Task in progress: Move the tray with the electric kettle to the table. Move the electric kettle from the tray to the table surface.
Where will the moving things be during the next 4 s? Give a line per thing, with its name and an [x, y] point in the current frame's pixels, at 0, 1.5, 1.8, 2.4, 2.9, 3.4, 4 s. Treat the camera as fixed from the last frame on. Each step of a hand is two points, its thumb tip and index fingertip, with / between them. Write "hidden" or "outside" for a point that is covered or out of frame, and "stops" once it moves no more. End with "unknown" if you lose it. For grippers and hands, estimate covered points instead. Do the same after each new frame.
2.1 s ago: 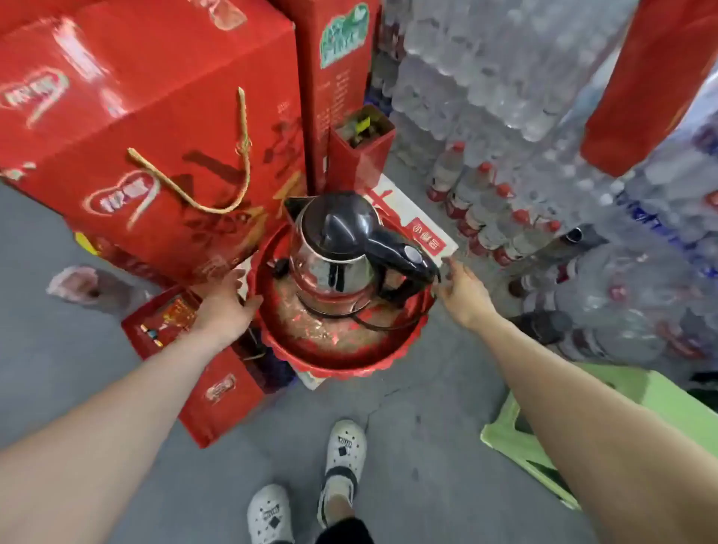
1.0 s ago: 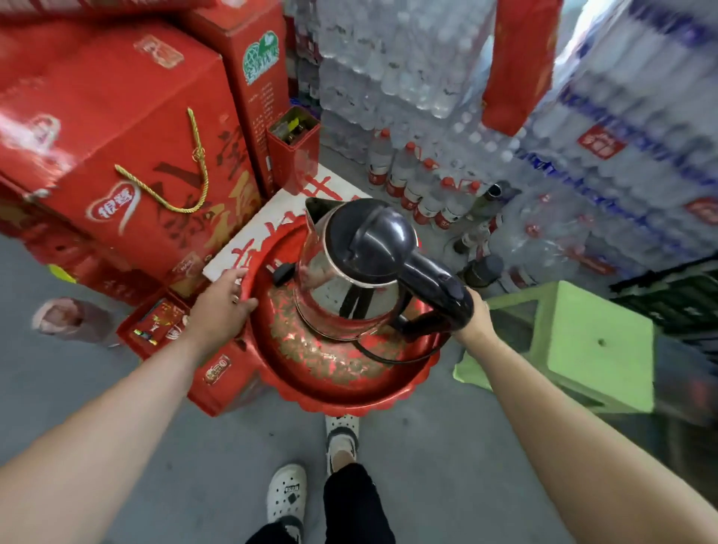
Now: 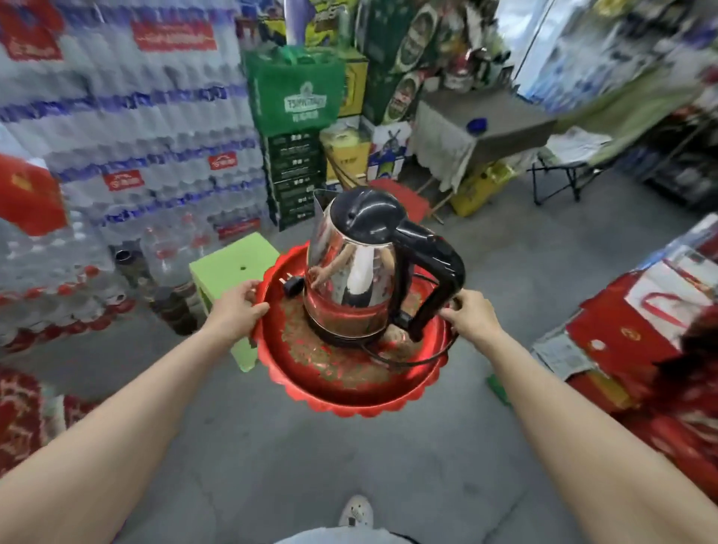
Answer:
red round tray: [351, 329] [585, 158] [593, 135] [594, 101] [557, 91] [519, 95] [504, 101]
steel electric kettle with black handle: [357, 267] [606, 124] [610, 106] [600, 79] [554, 76] [514, 84] [498, 89]
black kettle base with cord: [346, 339] [579, 163] [587, 141] [591, 107] [556, 96] [521, 99] [506, 104]
left hand: [266, 308]/[264, 286] [546, 132]/[546, 126] [559, 113]/[559, 108] [563, 91]/[559, 88] [528, 87]/[522, 85] [496, 98]/[487, 95] [482, 103]/[475, 100]
right hand: [443, 313]/[451, 317] [642, 172]/[642, 168] [643, 145]/[641, 144] [629, 106]/[635, 100] [580, 91]/[585, 84] [537, 89]/[535, 88] [522, 92]/[518, 93]

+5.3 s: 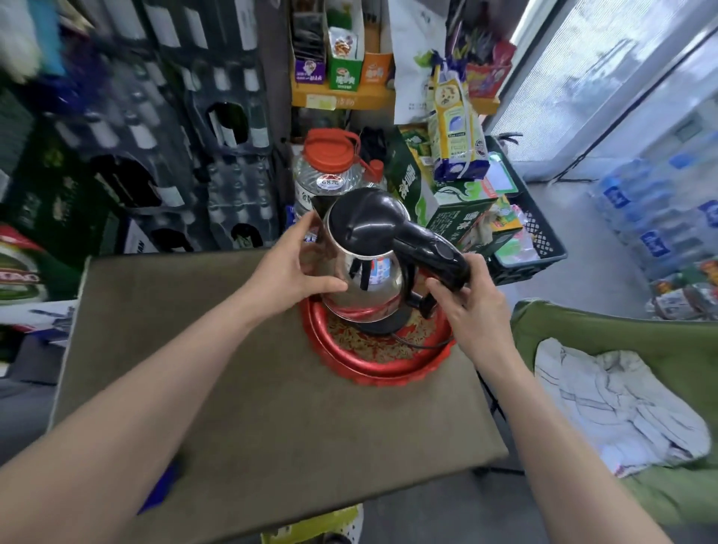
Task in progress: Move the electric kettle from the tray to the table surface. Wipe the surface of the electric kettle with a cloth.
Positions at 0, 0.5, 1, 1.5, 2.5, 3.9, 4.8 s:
steel electric kettle with black handle: [361, 256] [143, 316] [106, 341] [130, 365] [118, 390] outside outside
blue cloth: [160, 485] [160, 485] [160, 485] [160, 485] [160, 485] [85, 460] [85, 432]
left hand: [352, 288]/[316, 209] [116, 360]/[140, 253] [81, 376]/[115, 280] [102, 386]/[165, 302] [79, 397]/[141, 321] outside [0, 402]/[14, 385]
right hand: [428, 282]/[445, 268] [233, 359]/[254, 343] [185, 394]/[207, 378] [171, 448]/[191, 442] [140, 463]/[190, 480] outside outside

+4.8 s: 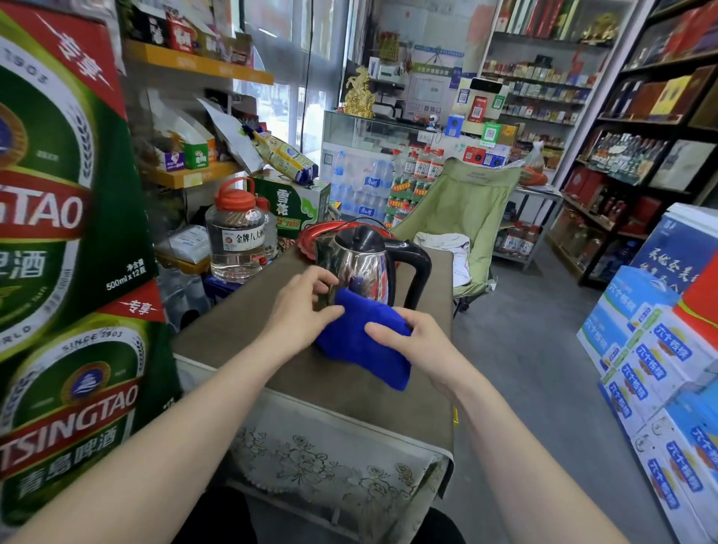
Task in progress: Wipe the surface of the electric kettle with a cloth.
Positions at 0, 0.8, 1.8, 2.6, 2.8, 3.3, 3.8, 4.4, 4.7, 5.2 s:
steel electric kettle with black handle: [359, 273] [353, 281] [341, 285] [342, 288] [341, 290] [341, 290] [345, 288] [342, 290] [346, 289] [343, 297]
blue cloth: [365, 334] [382, 254] [373, 280] [378, 327] [371, 278] [377, 280] [388, 310] [376, 289] [377, 340] [376, 299]
left hand: [341, 301]/[338, 284] [352, 276]/[319, 228] [351, 281]/[326, 227] [352, 288]/[335, 235] [350, 291]/[336, 235] [338, 296]/[334, 236] [341, 296]/[338, 236] [342, 296]/[338, 236] [345, 296]/[339, 234] [333, 308]/[344, 243]
right hand: [369, 325]/[369, 325] [379, 260]/[385, 234] [372, 288]/[375, 260] [380, 315]/[387, 297] [369, 284]/[374, 255] [375, 290]/[377, 259] [392, 293]/[395, 273] [378, 281]/[386, 257] [386, 321]/[389, 306] [374, 330]/[368, 290]

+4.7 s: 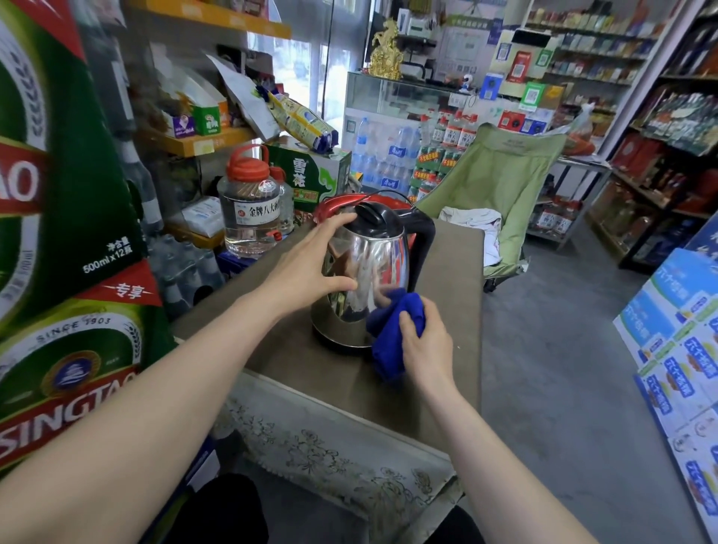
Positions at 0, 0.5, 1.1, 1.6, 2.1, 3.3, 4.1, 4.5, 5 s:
steel electric kettle with black handle: [361, 277] [358, 286] [370, 279] [385, 285] [389, 283] [380, 281] stops
blue cloth: [396, 331] [396, 287] [401, 342] [434, 284] [440, 299] [393, 275] [380, 313] [415, 319] [403, 328]
left hand: [361, 283]/[355, 210] [347, 296]/[361, 222] [359, 293]/[377, 225] [398, 291]/[395, 224] [383, 221]/[383, 198] [362, 242]/[362, 215] [358, 245]/[356, 219] [359, 246]/[357, 220] [335, 260]/[326, 252]
right hand: [408, 312]/[411, 294] [393, 322]/[387, 277] [407, 324]/[418, 300] [439, 280]/[443, 250] [414, 284]/[448, 261] [389, 309]/[377, 269] [386, 344]/[359, 322] [422, 313]/[438, 283] [403, 336]/[428, 301]

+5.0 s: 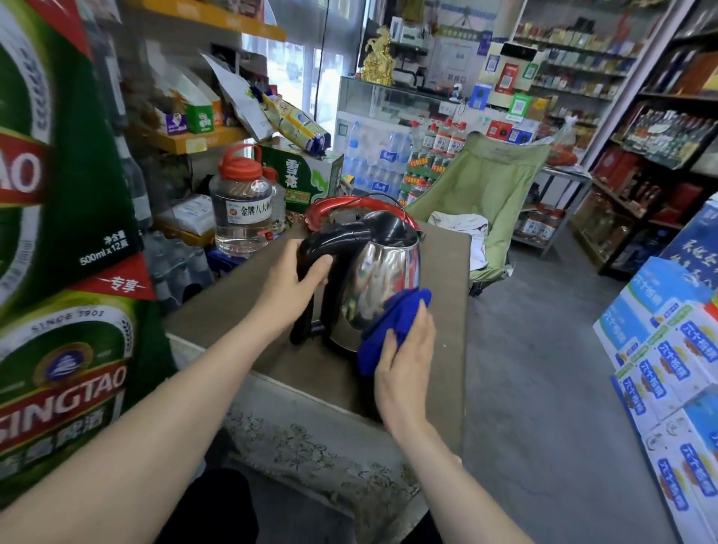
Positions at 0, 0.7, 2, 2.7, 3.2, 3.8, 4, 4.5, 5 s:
steel electric kettle with black handle: [372, 280] [371, 276] [357, 281] [355, 282] [350, 291] [350, 291] [354, 285] [349, 281] [352, 279]
blue cloth: [392, 325] [363, 304] [387, 333] [394, 287] [393, 292] [363, 276] [366, 264] [361, 272] [357, 297]
left hand: [327, 258]/[318, 251] [322, 270]/[302, 252] [322, 244]/[345, 213] [321, 245]/[347, 218] [371, 255]/[383, 231] [354, 259]/[358, 249] [339, 221]/[343, 188] [325, 236]/[336, 211] [322, 234]/[336, 211]
right hand: [392, 334]/[416, 300] [363, 325]/[349, 309] [398, 329]/[410, 301] [404, 275]/[416, 251] [405, 262]/[399, 248] [383, 284]/[381, 250] [361, 286]/[361, 254] [351, 300]/[345, 266] [345, 341]/[324, 321]

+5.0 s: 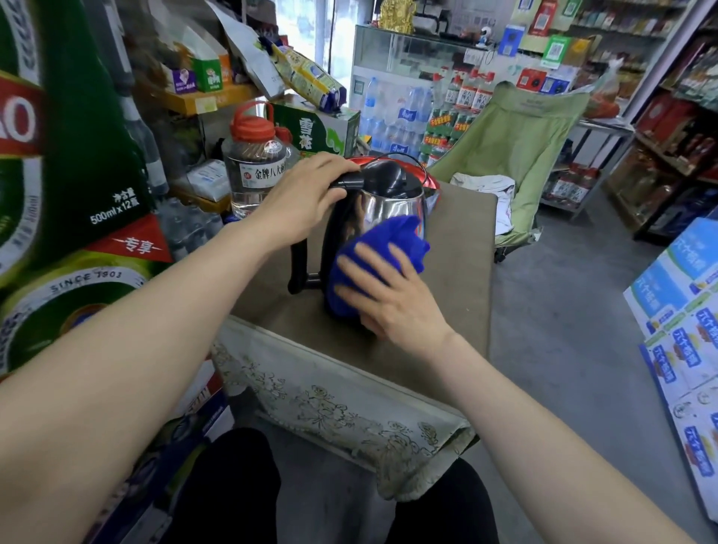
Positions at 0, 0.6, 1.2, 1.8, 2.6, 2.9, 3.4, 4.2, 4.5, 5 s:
steel electric kettle with black handle: [372, 238] [374, 236] [383, 242] [367, 240] [361, 243] [363, 243] [367, 238] [358, 236] [362, 234] [369, 238]
blue cloth: [377, 258] [381, 248] [422, 254] [395, 272] [409, 249] [409, 272] [406, 254] [397, 217] [386, 260] [399, 245]
left hand: [340, 190]/[354, 164] [334, 186]/[353, 163] [412, 201]/[397, 151] [392, 206]/[380, 147] [373, 216]/[387, 143] [407, 241]/[369, 152] [381, 234]/[372, 151] [373, 237]/[373, 149] [379, 225]/[372, 149] [374, 224]/[380, 156]
right hand: [365, 304]/[343, 283] [381, 272]/[368, 240] [428, 253]/[438, 235] [402, 276]/[418, 253] [417, 247]/[424, 223] [414, 268]/[415, 249] [412, 260]/[419, 234] [403, 218]/[409, 187] [382, 271]/[382, 244] [400, 247]/[405, 218]

